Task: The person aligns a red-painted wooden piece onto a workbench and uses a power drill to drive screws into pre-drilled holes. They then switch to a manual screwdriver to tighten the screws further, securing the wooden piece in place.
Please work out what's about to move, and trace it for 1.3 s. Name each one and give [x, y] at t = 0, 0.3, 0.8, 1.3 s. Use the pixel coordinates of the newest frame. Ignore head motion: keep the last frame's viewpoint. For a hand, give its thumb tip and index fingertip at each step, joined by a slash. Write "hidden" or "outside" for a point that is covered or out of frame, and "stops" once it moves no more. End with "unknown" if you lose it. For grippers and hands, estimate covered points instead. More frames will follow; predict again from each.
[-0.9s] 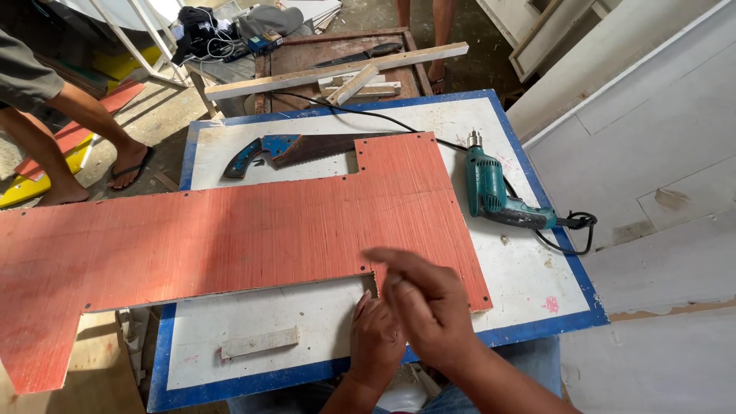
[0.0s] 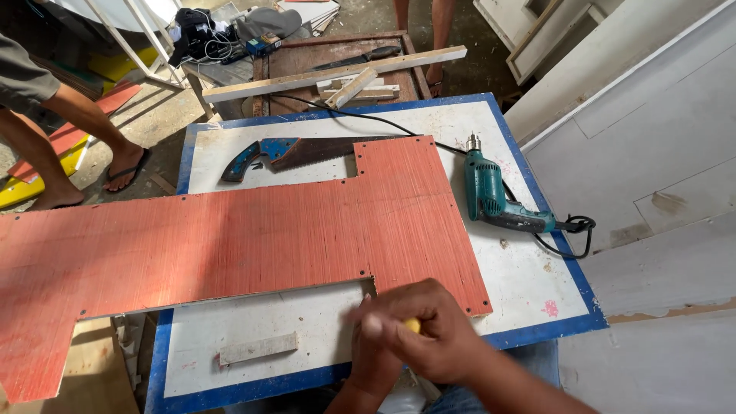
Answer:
yellow-handled screwdriver: [411, 327] [411, 344] [417, 345] [413, 318]
right hand: [374, 327]/[348, 322] [378, 380]/[361, 380] [385, 384]/[358, 378] [377, 336]/[346, 331]

